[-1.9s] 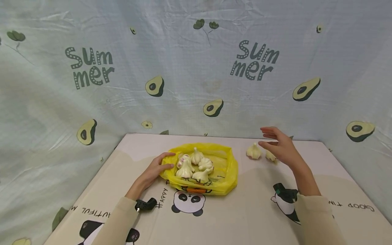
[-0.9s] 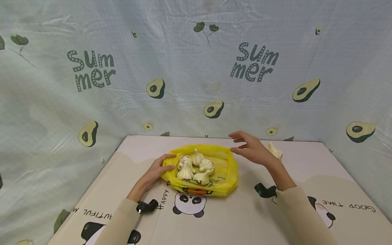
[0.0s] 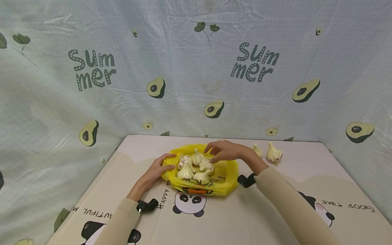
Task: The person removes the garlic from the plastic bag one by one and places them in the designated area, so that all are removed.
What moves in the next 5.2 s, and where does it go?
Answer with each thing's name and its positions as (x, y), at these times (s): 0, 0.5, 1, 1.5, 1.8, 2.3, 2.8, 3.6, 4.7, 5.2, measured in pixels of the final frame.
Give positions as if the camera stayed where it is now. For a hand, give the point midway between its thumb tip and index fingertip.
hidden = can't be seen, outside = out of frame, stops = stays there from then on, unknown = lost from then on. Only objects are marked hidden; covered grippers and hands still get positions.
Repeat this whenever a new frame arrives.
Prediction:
white garlic bulb: (206, 166) (206, 165) (206, 164) (206, 164) (207, 163) (210, 161) (218, 156) (234, 157) (248, 155) (255, 152)
right hand: (205, 158) (201, 165) (202, 169) (202, 169) (203, 168) (204, 164) (211, 158) (228, 157) (243, 154) (251, 151)

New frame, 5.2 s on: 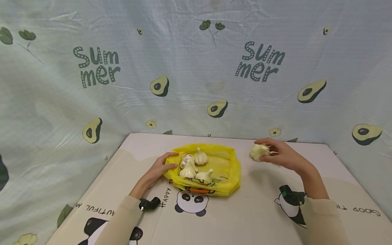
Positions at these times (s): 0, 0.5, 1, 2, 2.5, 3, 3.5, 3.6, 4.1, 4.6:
white garlic bulb: (259, 152) (267, 150) (274, 148) (288, 146) (294, 146) (300, 149) (300, 152) (299, 153) (299, 155) (298, 157)
right hand: (254, 151) (261, 148) (269, 145) (284, 144) (291, 144) (294, 146) (297, 150) (297, 151) (297, 154) (297, 155)

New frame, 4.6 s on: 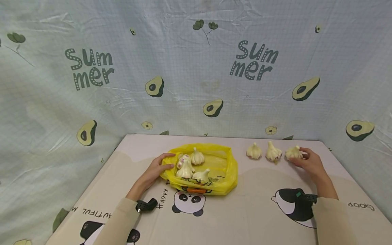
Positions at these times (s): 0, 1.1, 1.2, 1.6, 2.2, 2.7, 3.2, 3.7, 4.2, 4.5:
right hand: (293, 153) (294, 154) (294, 154) (293, 154) (294, 155) (295, 154) (299, 150) (300, 144) (293, 138) (288, 136)

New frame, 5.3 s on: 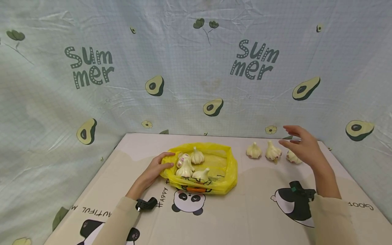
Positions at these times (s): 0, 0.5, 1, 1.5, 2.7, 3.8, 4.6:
right hand: (278, 133) (270, 134) (264, 135) (259, 135) (224, 143) (195, 149) (193, 155)

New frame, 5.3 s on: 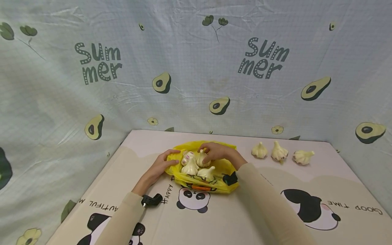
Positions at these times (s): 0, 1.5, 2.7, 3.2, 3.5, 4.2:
white garlic bulb: (203, 159) (206, 153) (216, 148) (229, 150) (237, 152) (253, 154)
right hand: (197, 158) (200, 154) (211, 148) (224, 151) (232, 152) (247, 154)

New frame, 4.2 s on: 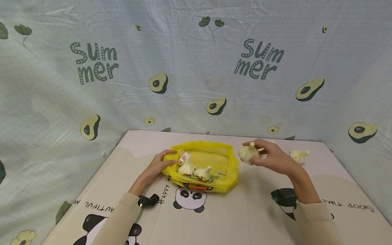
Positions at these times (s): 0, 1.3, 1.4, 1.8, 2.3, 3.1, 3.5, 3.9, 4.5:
white garlic bulb: (249, 154) (276, 146) (277, 146) (284, 142) (290, 141) (300, 140) (303, 139) (306, 140) (314, 139)
right hand: (243, 153) (271, 145) (272, 144) (280, 141) (287, 140) (297, 139) (300, 138) (302, 138) (310, 137)

